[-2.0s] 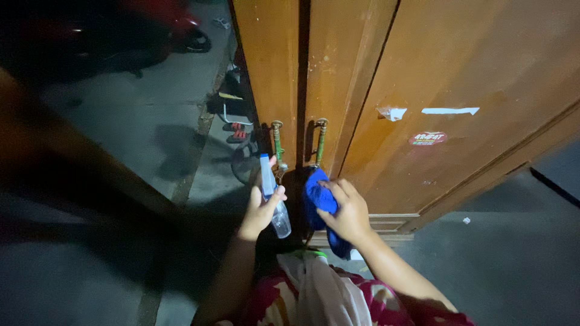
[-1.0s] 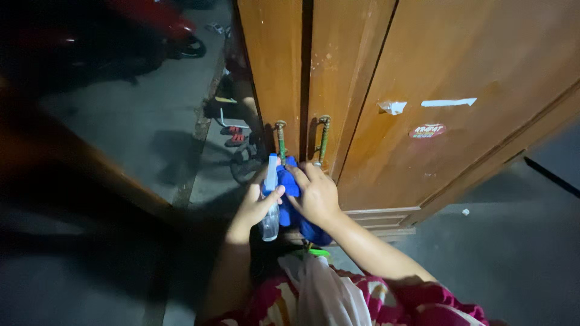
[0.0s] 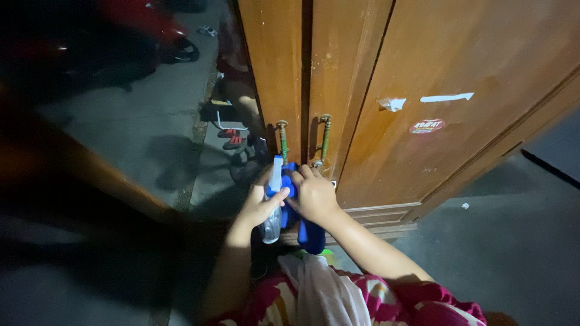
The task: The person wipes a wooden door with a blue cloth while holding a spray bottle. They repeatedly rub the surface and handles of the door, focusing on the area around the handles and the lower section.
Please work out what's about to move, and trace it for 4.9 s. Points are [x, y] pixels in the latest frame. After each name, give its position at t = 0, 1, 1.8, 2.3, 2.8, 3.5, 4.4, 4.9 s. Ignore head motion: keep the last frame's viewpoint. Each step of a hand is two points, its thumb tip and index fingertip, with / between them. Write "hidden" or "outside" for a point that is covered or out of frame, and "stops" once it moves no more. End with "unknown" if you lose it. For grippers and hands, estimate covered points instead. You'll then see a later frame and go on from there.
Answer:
blue cloth: [298, 206] [319, 203] [296, 206] [294, 202] [314, 201] [315, 205] [295, 205] [308, 203]
right hand: [287, 197]/[290, 172] [321, 198]/[330, 171] [287, 199]/[289, 171] [287, 201]/[287, 170] [318, 200]/[322, 168] [316, 204]/[320, 174] [288, 207]/[287, 179] [311, 205]/[314, 175]

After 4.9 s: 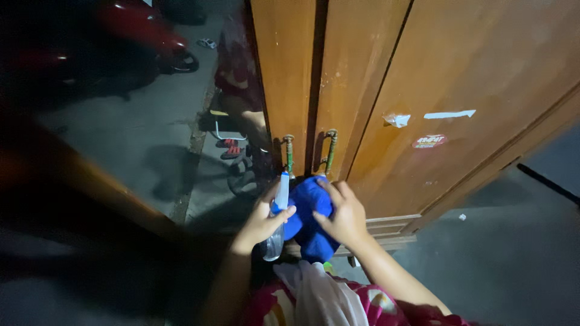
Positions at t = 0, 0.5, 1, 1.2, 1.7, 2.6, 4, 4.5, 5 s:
clear spray bottle with blue nozzle: [278, 216] [277, 217] [279, 215] [275, 215] [268, 213] [264, 209] [270, 213] [270, 214] [282, 222]
blue cloth: [312, 215] [319, 209] [300, 210] [301, 202] [311, 191] [284, 199] [287, 204] [290, 207] [319, 196]
left hand: [294, 209]/[288, 179] [294, 209]/[287, 179] [294, 208]/[288, 178] [290, 210]/[283, 179] [281, 214]/[279, 184] [276, 213]/[277, 179] [284, 215]/[282, 179] [284, 215]/[281, 179] [297, 227]/[300, 194]
right hand: [314, 217]/[318, 187] [323, 213]/[326, 185] [294, 210]/[293, 183] [299, 207]/[299, 178] [320, 206]/[324, 176] [278, 209]/[281, 183] [280, 208]/[284, 182] [284, 212]/[288, 186] [317, 206]/[326, 180]

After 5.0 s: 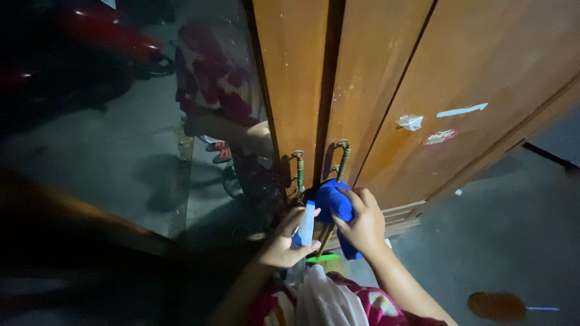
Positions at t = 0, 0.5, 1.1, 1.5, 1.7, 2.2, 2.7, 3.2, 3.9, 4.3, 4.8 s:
clear spray bottle with blue nozzle: [302, 243] [296, 241] [280, 240] [286, 242] [289, 241] [288, 243] [279, 245] [289, 243] [291, 244] [286, 245] [279, 244]
blue cloth: [335, 209] [318, 214] [300, 218] [325, 221] [336, 210] [313, 216] [300, 220] [329, 214] [331, 214] [312, 218] [299, 216]
left hand: [318, 245]/[317, 210] [311, 240]/[305, 211] [292, 234]/[285, 215] [301, 238]/[297, 215] [304, 238]/[301, 214] [302, 240]/[296, 217] [292, 239]/[285, 217] [302, 237]/[298, 214] [307, 240]/[301, 215] [300, 239]/[294, 217] [291, 238]/[283, 218]
right hand: [335, 219]/[341, 192] [315, 219]/[320, 189] [295, 224]/[298, 197] [329, 216]/[337, 190] [335, 214]/[343, 189] [309, 220]/[310, 191] [294, 221]/[298, 197] [330, 215]/[337, 188] [333, 219]/[340, 192] [307, 224]/[312, 193] [299, 225]/[297, 193]

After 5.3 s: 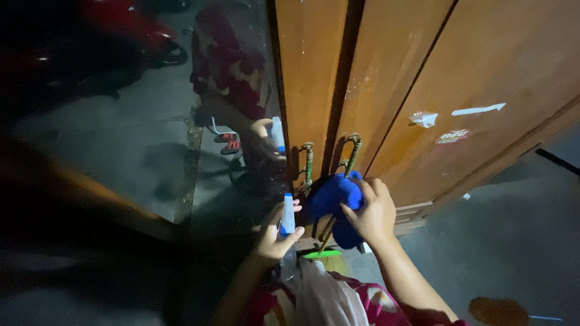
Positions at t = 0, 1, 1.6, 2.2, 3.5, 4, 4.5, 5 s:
blue cloth: [337, 203] [311, 210] [320, 210] [337, 209] [324, 214] [336, 209] [340, 183] [338, 182]
left hand: [303, 231]/[295, 203] [302, 233]/[297, 210] [303, 233]/[296, 210] [306, 233]/[297, 203] [299, 233]/[291, 207] [306, 233]/[301, 206] [309, 235]/[305, 209] [312, 236]/[307, 206]
right hand: [343, 208]/[352, 181] [308, 215]/[313, 188] [319, 218]/[324, 189] [341, 210]/[350, 185] [331, 210]/[338, 182] [343, 209]/[353, 184] [345, 186]/[361, 164] [344, 181]/[357, 151]

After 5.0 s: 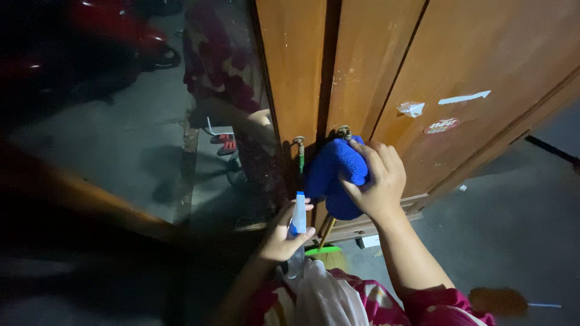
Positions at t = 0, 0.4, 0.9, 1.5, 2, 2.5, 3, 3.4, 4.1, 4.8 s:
clear spray bottle with blue nozzle: [296, 235] [290, 213] [291, 216] [295, 221] [298, 222] [304, 223] [338, 203] [335, 193] [315, 219] [314, 222]
blue cloth: [337, 175] [352, 147] [334, 158] [305, 166] [311, 168] [339, 181] [369, 223] [375, 227] [363, 158] [355, 194]
left hand: [313, 231]/[306, 201] [307, 214]/[296, 181] [308, 216]/[295, 184] [310, 221]/[300, 190] [313, 221]/[301, 189] [322, 222]/[315, 191] [357, 201]/[356, 177] [358, 177]/[359, 177] [335, 222]/[339, 199] [332, 227]/[335, 202]
right hand: [343, 174]/[354, 142] [356, 145]/[378, 116] [333, 162]/[342, 127] [301, 171]/[299, 136] [304, 173]/[303, 145] [340, 181]/[343, 157] [365, 201]/[374, 185] [374, 214]/[384, 198] [363, 151]/[376, 126] [358, 180]/[365, 158]

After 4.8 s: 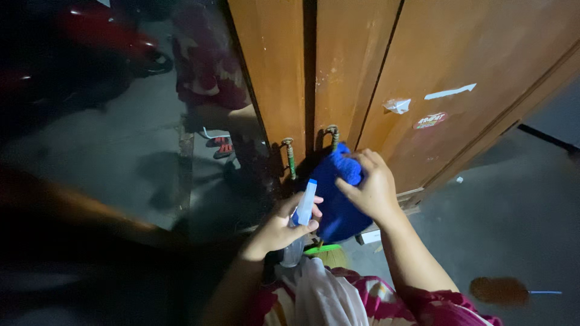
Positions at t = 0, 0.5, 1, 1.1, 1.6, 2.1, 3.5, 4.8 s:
clear spray bottle with blue nozzle: [300, 222] [304, 205] [310, 198] [306, 201] [288, 230] [273, 211] [259, 220] [270, 219]
blue cloth: [338, 192] [351, 201] [360, 223] [359, 216] [334, 200] [336, 202] [300, 184] [304, 195]
left hand: [318, 226]/[320, 201] [323, 204]/[316, 185] [331, 186]/[325, 178] [327, 194]/[321, 182] [304, 233]/[299, 214] [289, 197]/[289, 185] [273, 213]/[269, 200] [285, 215]/[281, 199]
right hand: [341, 178]/[347, 155] [350, 201]/[353, 175] [361, 218]/[360, 196] [359, 210]/[360, 188] [332, 192]/[341, 165] [332, 196]/[340, 173] [300, 188]/[308, 161] [300, 201]/[306, 179]

